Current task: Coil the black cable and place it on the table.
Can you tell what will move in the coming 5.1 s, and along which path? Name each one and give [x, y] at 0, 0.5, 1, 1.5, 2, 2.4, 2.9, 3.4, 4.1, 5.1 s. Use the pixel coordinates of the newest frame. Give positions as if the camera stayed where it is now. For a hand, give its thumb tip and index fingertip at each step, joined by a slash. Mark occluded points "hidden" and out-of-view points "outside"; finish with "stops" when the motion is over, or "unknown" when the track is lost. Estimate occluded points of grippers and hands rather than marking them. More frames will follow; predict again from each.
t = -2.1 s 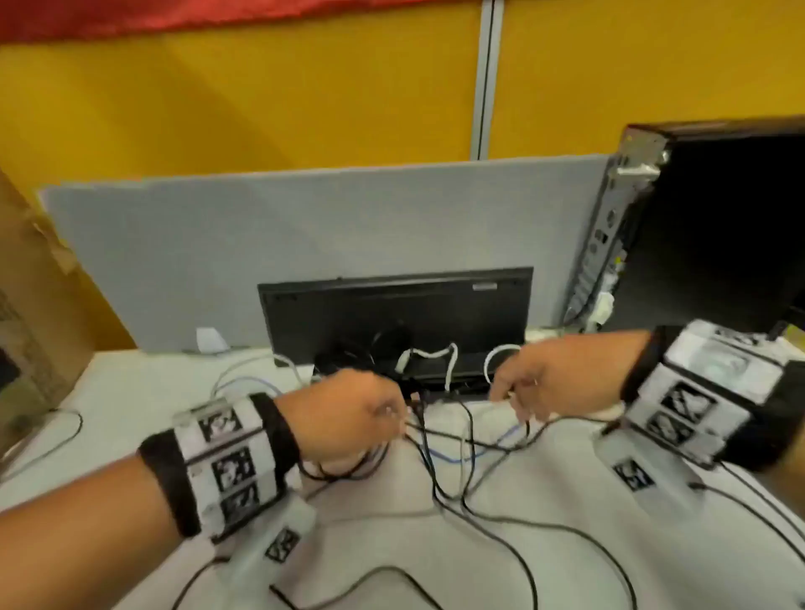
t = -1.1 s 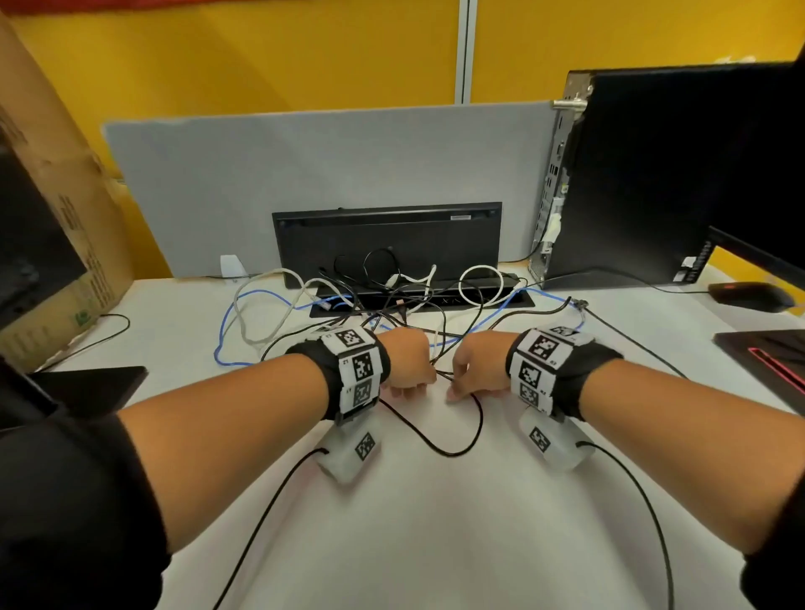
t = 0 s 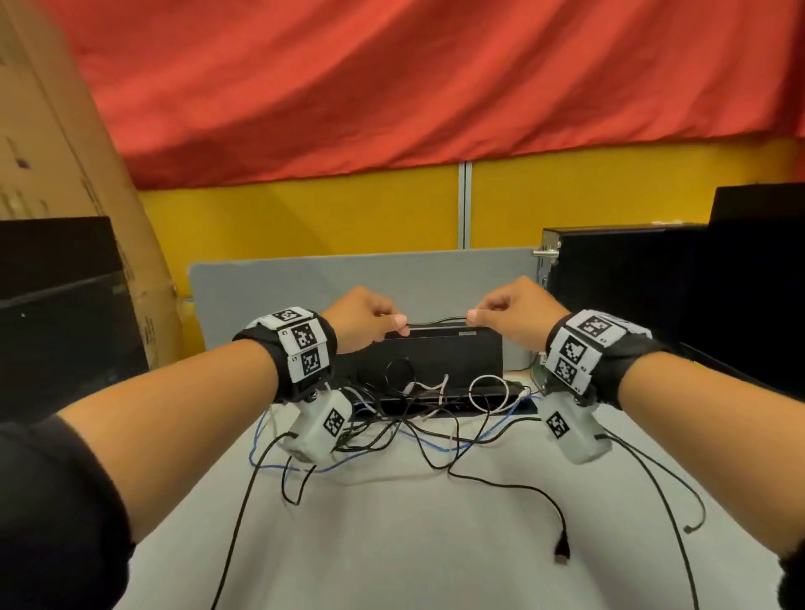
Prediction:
thin black USB cable: [438, 322] [447, 302] [434, 298] [436, 292] [442, 283] [435, 272] [445, 286] [431, 288] [432, 295] [457, 306]
left hand: [405, 314]/[408, 331] [355, 300]/[356, 318] [433, 299]/[433, 316] [366, 297]/[365, 314] [410, 272]/[412, 286] [395, 274]/[393, 295] [381, 277]/[381, 296] [395, 289]/[392, 308] [424, 290]/[422, 307] [378, 325]/[377, 346]
right hand: [466, 310]/[472, 325] [546, 294]/[550, 309] [427, 303]/[423, 300] [515, 275]/[514, 284] [462, 289]/[456, 272] [472, 260]/[471, 275] [518, 296]/[513, 290] [467, 280]/[468, 287] [436, 295]/[434, 276] [532, 282]/[529, 293]

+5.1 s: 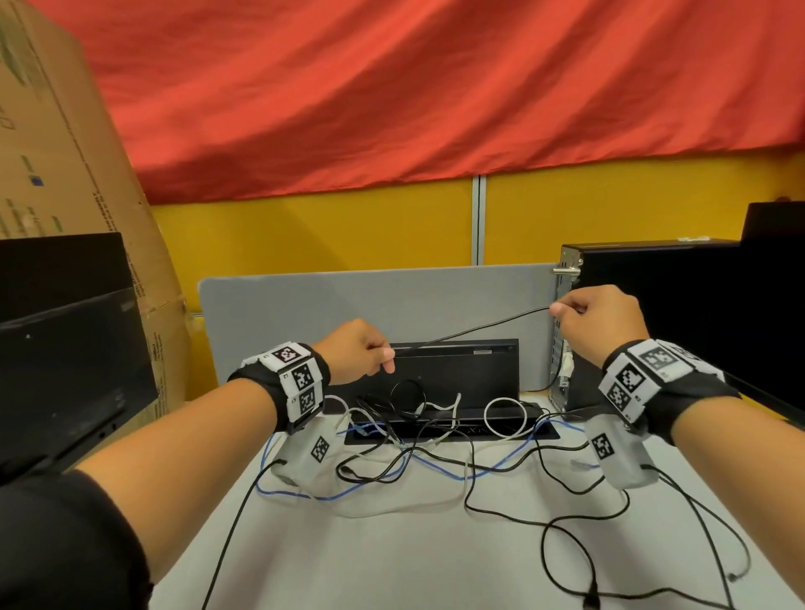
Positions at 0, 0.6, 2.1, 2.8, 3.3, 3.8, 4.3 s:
thin black USB cable: [475, 328] [502, 332] [457, 352] [429, 345] [419, 348] [447, 354] [427, 351]
left hand: [392, 348]/[392, 369] [423, 339]/[418, 369] [446, 380]/[482, 360] [430, 305]/[448, 305] [429, 331]/[433, 307] [443, 361]/[487, 356] [438, 309]/[462, 315]
right hand: [555, 303]/[552, 315] [581, 313]/[577, 324] [476, 313]/[477, 341] [451, 386]/[453, 408] [450, 364]/[461, 393] [459, 316]/[471, 334] [461, 370]/[455, 392]

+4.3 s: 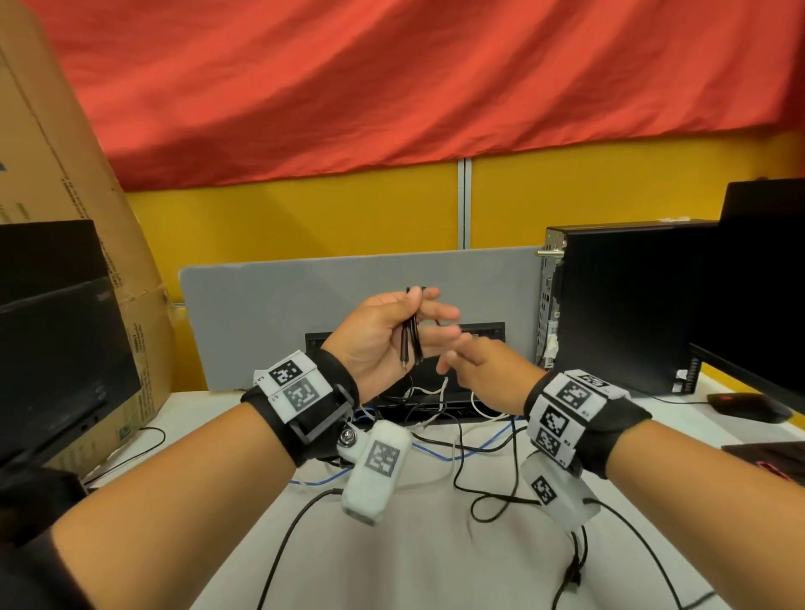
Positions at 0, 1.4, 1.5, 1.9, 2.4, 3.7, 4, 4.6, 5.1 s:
thin black USB cable: [411, 333] [437, 334] [430, 326] [400, 318] [419, 336] [385, 320] [418, 349] [447, 368] [431, 373]
left hand: [420, 291]/[445, 297] [453, 305]/[482, 293] [445, 294]/[461, 279] [404, 293]/[400, 274] [421, 342]/[449, 344] [397, 308]/[404, 298] [428, 331]/[439, 359] [447, 333]/[423, 365] [424, 322]/[433, 356]
right hand: [446, 352]/[440, 374] [458, 311]/[443, 327] [451, 343]/[444, 353] [416, 373]/[429, 404] [438, 326]/[444, 338] [419, 342]/[431, 371] [448, 312]/[446, 322] [442, 295]/[433, 286] [436, 357]/[407, 340]

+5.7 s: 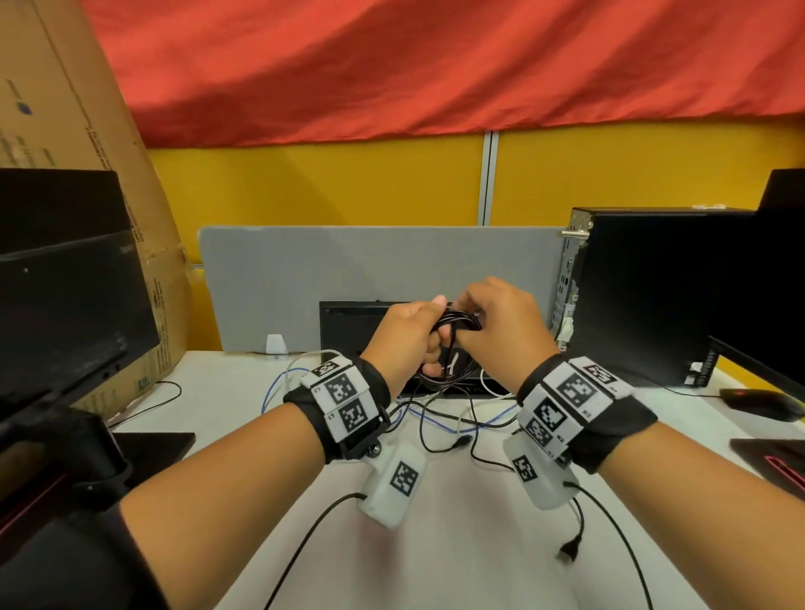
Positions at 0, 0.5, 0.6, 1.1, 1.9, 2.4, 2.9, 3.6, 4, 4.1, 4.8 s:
thin black USB cable: [450, 342] [436, 354] [431, 355] [418, 349] [384, 346] [400, 334] [395, 338] [403, 347] [390, 336] [388, 335] [406, 358]
left hand: [442, 297]/[445, 332] [422, 308]/[426, 339] [418, 309]/[424, 340] [400, 315]/[408, 337] [361, 316]/[372, 337] [377, 308]/[383, 330] [370, 315]/[380, 334] [382, 324]/[392, 343] [362, 315]/[374, 333] [361, 316]/[374, 332] [384, 340]/[398, 351]
right hand: [448, 323]/[456, 321] [438, 328]/[466, 346] [439, 325]/[445, 347] [448, 315]/[440, 325] [456, 320]/[445, 324] [436, 328]/[426, 324] [412, 333]/[397, 339] [398, 358]/[404, 363] [437, 342]/[429, 333] [443, 331]/[433, 321] [458, 325]/[452, 324]

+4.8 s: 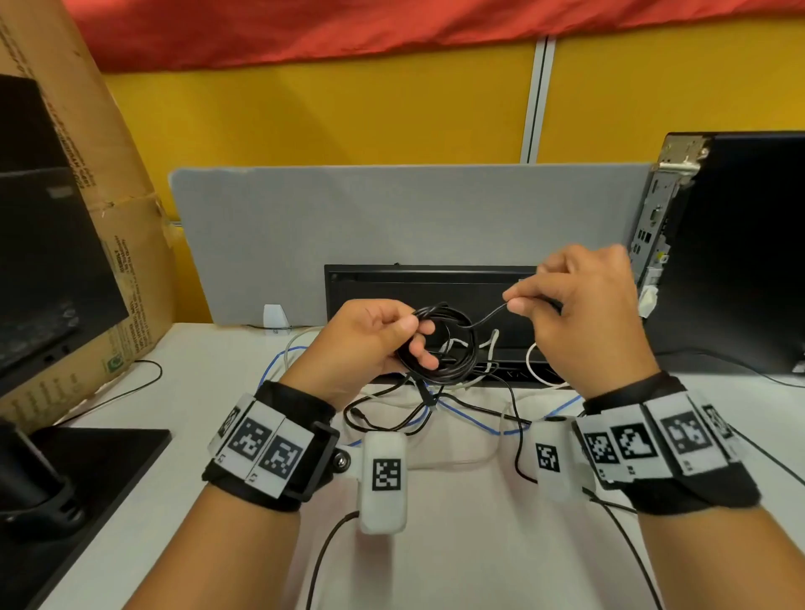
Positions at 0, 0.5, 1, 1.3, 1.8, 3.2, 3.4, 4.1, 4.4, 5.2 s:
thin black USB cable: [441, 343] [445, 310] [446, 313] [451, 314] [448, 314] [455, 292] [459, 289] [458, 293] [464, 302] [446, 333]
left hand: [410, 317]/[430, 334] [408, 299]/[421, 304] [408, 305]/[427, 308] [414, 313]/[431, 315] [413, 312]/[424, 316] [423, 312]/[438, 314] [431, 314]/[446, 314] [431, 315]/[446, 319] [438, 328]/[449, 313] [415, 325]/[436, 318]
right hand: [516, 297]/[508, 295] [497, 300]/[473, 298] [465, 320]/[464, 305] [480, 314]/[464, 277] [483, 321]/[478, 302] [480, 316]/[479, 315] [485, 308]/[473, 297] [476, 299]/[465, 283] [484, 302]/[456, 284] [460, 354]/[443, 346]

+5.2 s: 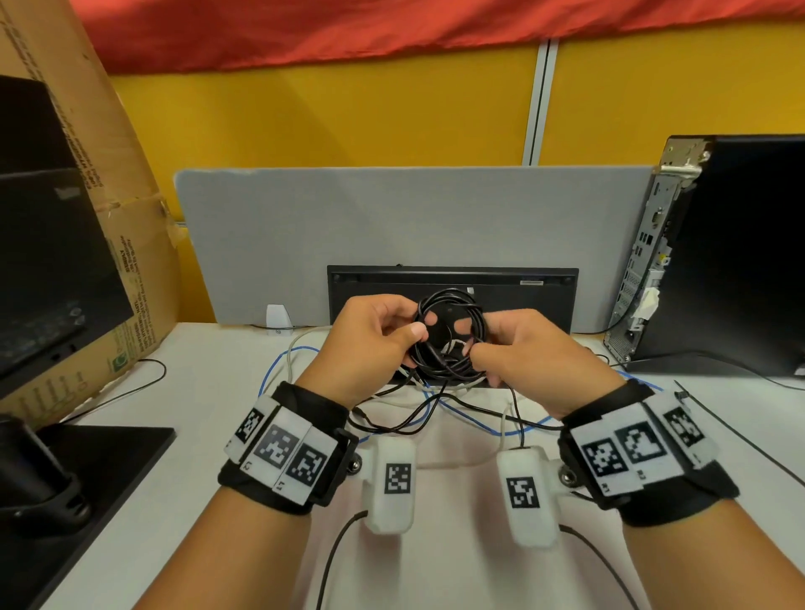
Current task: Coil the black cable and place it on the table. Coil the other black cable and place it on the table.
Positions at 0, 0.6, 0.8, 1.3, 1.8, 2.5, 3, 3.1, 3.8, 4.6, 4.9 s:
thin black USB cable: [448, 333] [436, 308] [441, 299] [434, 297] [435, 301] [450, 322] [328, 425] [304, 469] [302, 534] stops
black cable with large plug: [519, 421] [519, 421] [519, 421] [519, 421] [519, 421] [519, 421] [519, 421] [519, 421] [527, 469] [554, 450] [550, 329]
left hand: [418, 325]/[438, 318] [407, 317]/[420, 318] [418, 315]/[430, 321] [423, 318]/[431, 321] [416, 312]/[425, 311] [420, 308]/[425, 317] [320, 389]/[319, 395] [301, 429]/[300, 435] [347, 419]/[352, 428] [487, 331]/[483, 342] [478, 264]/[469, 277]
right hand: [461, 354]/[445, 346] [482, 326]/[481, 320] [484, 315]/[477, 305] [458, 319]/[471, 287] [458, 310]/[470, 273] [445, 348]/[448, 308] [400, 420]/[404, 408] [399, 433]/[403, 415] [485, 391]/[471, 374] [494, 344]/[494, 355] [507, 272]/[505, 286]

